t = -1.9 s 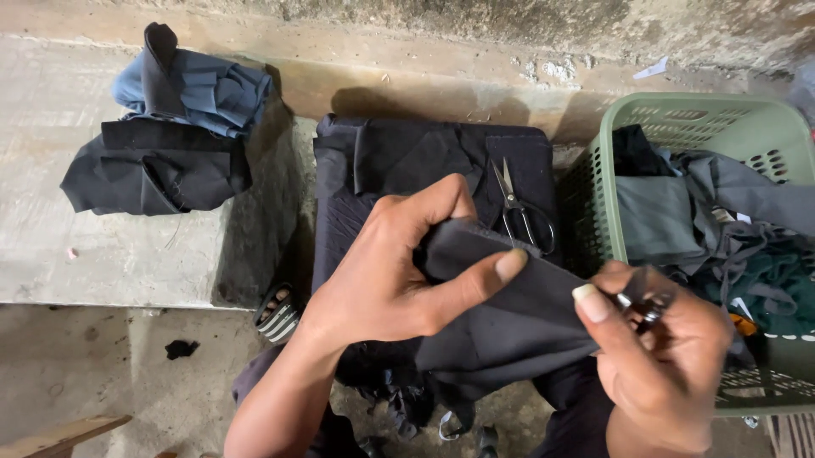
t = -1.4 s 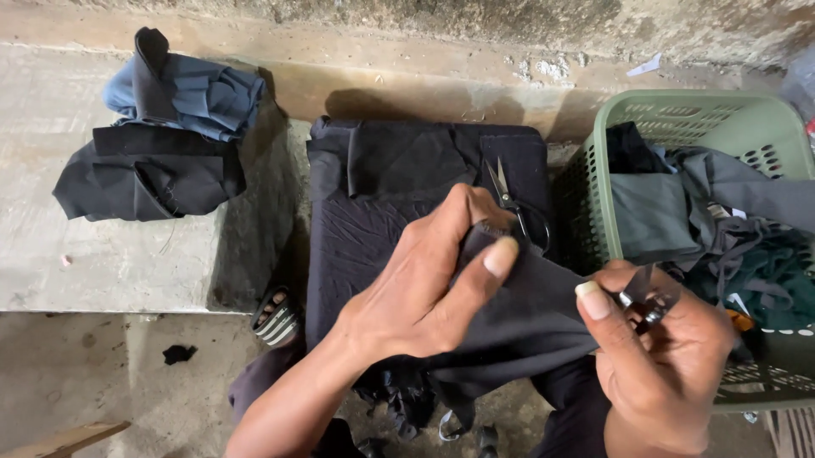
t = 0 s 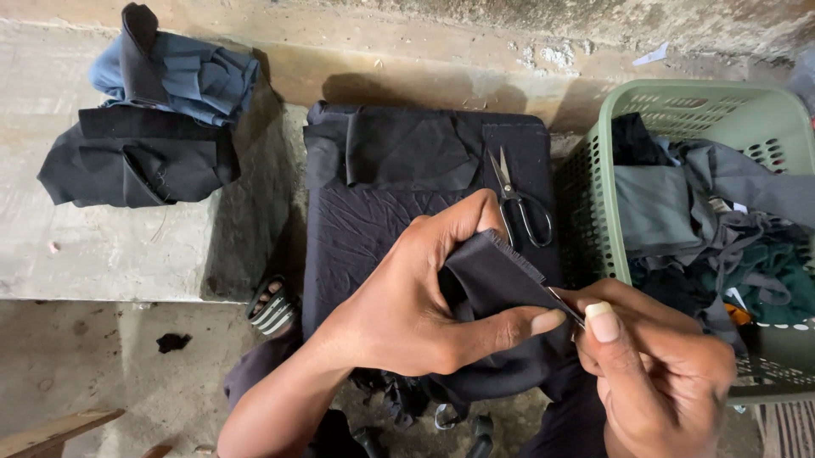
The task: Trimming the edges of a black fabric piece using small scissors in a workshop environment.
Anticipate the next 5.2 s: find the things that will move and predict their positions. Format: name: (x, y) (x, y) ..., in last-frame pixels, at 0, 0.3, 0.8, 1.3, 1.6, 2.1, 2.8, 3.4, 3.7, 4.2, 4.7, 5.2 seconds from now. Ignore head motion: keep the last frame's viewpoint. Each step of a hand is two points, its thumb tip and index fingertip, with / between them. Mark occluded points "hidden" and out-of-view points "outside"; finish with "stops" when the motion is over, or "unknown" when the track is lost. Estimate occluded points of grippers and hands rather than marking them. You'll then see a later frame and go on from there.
left hand: (550, 317)/(487, 280) (547, 315)/(488, 280) (547, 313)/(485, 282) (549, 317)/(485, 279) (551, 320)/(483, 280) (548, 318)/(484, 279) (551, 323)/(505, 285) stops
right hand: (597, 309)/(596, 364) (592, 304)/(592, 364) (584, 303)/(606, 371) (579, 304)/(601, 367) (577, 304)/(585, 357) (574, 301)/(604, 367) (576, 305)/(583, 364) (577, 308)/(569, 351) (573, 306)/(566, 349) (570, 303)/(577, 360) (573, 305)/(554, 328) (571, 304)/(554, 335)

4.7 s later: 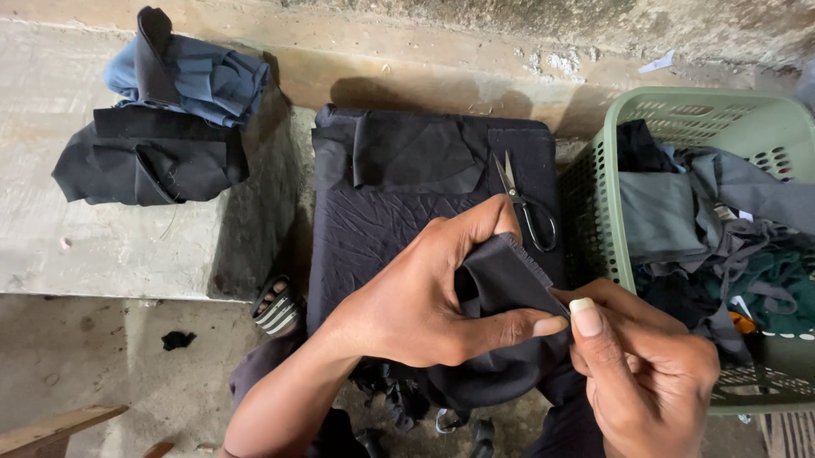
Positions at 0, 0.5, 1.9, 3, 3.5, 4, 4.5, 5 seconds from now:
black fabric piece: (502, 296) (502, 296) (504, 296) (495, 288) (487, 273) (487, 280) (499, 295) (490, 290)
small metal thread snips: (565, 310) (564, 309) (566, 309) (568, 306) (612, 324) (604, 327) (607, 323) (605, 319)
left hand: (555, 324)/(511, 279) (554, 326)/(512, 281) (555, 323)/(512, 279) (552, 315)/(501, 274) (528, 284)/(459, 259) (531, 299)/(463, 263) (546, 316)/(494, 277) (538, 306)/(469, 266)
right hand: (578, 307)/(558, 330) (576, 306)/(558, 337) (577, 306)/(591, 373) (590, 307)/(567, 310) (553, 312)/(579, 327) (558, 316)/(567, 289) (542, 297)/(549, 306) (650, 305)/(563, 280)

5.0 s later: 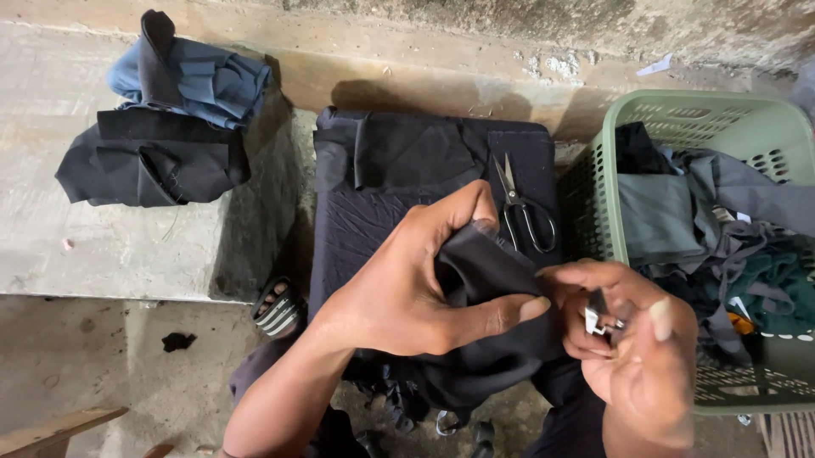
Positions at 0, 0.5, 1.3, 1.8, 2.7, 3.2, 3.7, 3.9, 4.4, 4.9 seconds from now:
small metal thread snips: (604, 317) (621, 326) (556, 314) (556, 314) (552, 311) stops
left hand: (537, 302)/(470, 263) (534, 300)/(458, 257) (544, 322)/(482, 275) (543, 320)/(481, 273) (544, 321)/(479, 270) (545, 320)/(481, 273) (545, 321)/(488, 275) (544, 322)/(483, 275) (545, 320)/(492, 278) (547, 320)/(495, 278)
right hand: (648, 303)/(562, 279) (693, 327)/(558, 287) (568, 313)/(593, 364) (567, 310)/(576, 369) (561, 308)/(576, 369) (564, 309)/(579, 368) (564, 311)/(578, 363) (561, 311)/(582, 368) (565, 310)/(586, 366) (560, 306)/(578, 374)

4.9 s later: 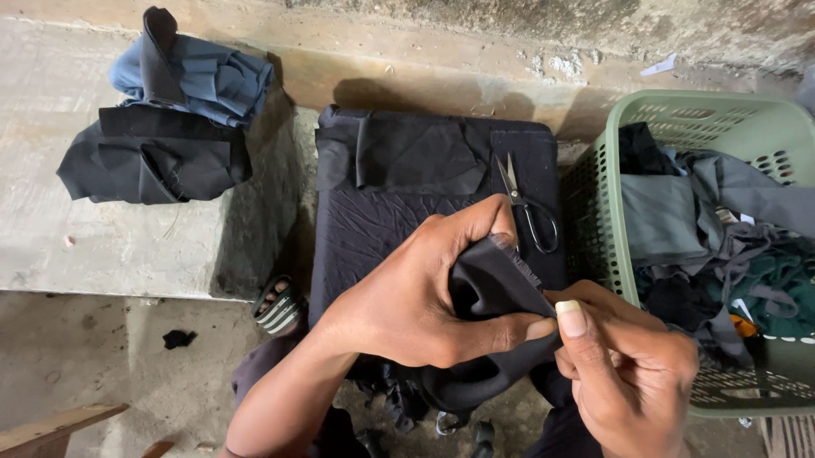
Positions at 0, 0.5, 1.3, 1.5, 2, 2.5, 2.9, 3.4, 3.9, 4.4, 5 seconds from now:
small metal thread snips: (553, 310) (554, 310) (555, 312) (555, 312) (554, 310) (553, 307) (551, 302) (554, 300) (555, 297) (556, 298) (553, 292)
left hand: (550, 322)/(498, 279) (548, 323)/(498, 281) (553, 329)/(487, 276) (552, 329)/(496, 279) (552, 327)/(497, 280) (553, 326)/(499, 279) (553, 325)/(497, 277) (553, 324)/(498, 275) (553, 320)/(512, 270) stops
right hand: (563, 308)/(581, 376) (567, 311)/(607, 373) (569, 314)/(592, 372) (567, 313)/(598, 368) (567, 312)/(589, 365) (566, 310)/(583, 366) (565, 304)/(579, 365) (568, 303)/(566, 348) (568, 300)/(555, 349) (567, 298)/(585, 357) (564, 295)/(572, 354)

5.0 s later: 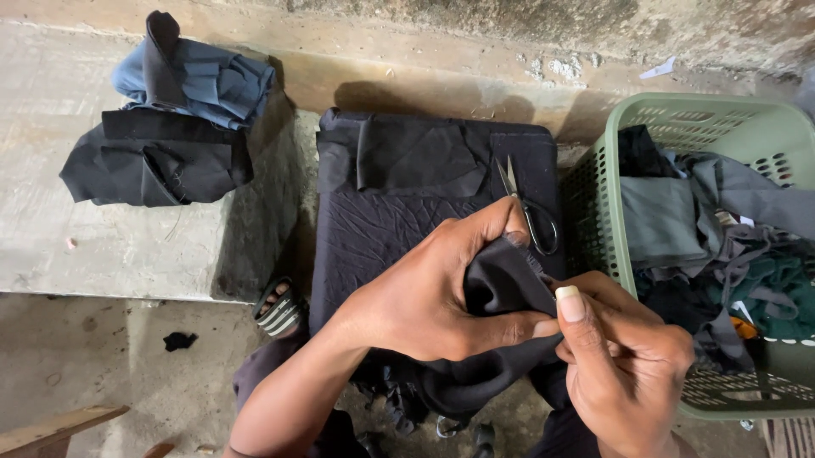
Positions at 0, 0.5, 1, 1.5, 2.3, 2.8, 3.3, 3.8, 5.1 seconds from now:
black fabric piece: (504, 298) (497, 290) (501, 295) (497, 305) (512, 294) (519, 313) (516, 306) (512, 267) (505, 270)
small metal thread snips: (553, 293) (564, 290) (609, 304) (624, 285) (634, 284) (634, 285) (651, 281) (631, 285) (626, 311)
left hand: (555, 321)/(516, 269) (550, 311)/(497, 254) (546, 317)/(515, 268) (513, 246)/(474, 218) (491, 190)/(500, 204) (559, 266)/(556, 187) (526, 230)/(566, 214) (569, 272)/(557, 200) (550, 276)/(534, 188)
right hand: (564, 296)/(572, 354) (585, 289)/(546, 283) (539, 290)/(539, 297) (560, 273)/(569, 279) (573, 260)/(575, 277) (574, 265)/(579, 283) (592, 256)/(591, 278) (580, 265)/(576, 281) (555, 305)/(567, 268)

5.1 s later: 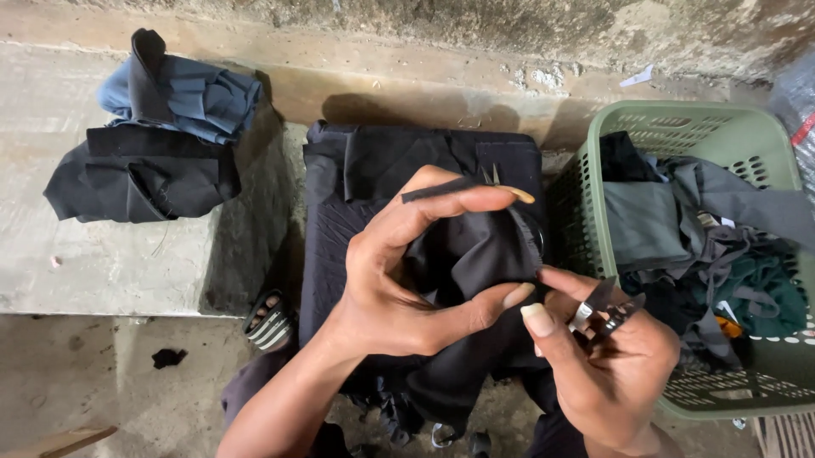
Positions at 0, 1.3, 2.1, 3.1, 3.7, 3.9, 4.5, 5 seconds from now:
small metal thread snips: (602, 313) (586, 343) (555, 312) (557, 321) (558, 309) stops
left hand: (522, 281)/(501, 198) (521, 275)/(493, 190) (532, 294)/(508, 219) (540, 286)/(512, 216) (539, 290)/(499, 222) (540, 290)/(508, 220) (534, 288)/(483, 221) (534, 289)/(483, 222)
right hand: (534, 309)/(546, 273) (525, 308)/(537, 304) (570, 314)/(528, 335) (565, 308)/(566, 365) (566, 308)/(568, 371) (566, 309)/(567, 370) (564, 311)/(565, 368) (566, 310)/(570, 374)

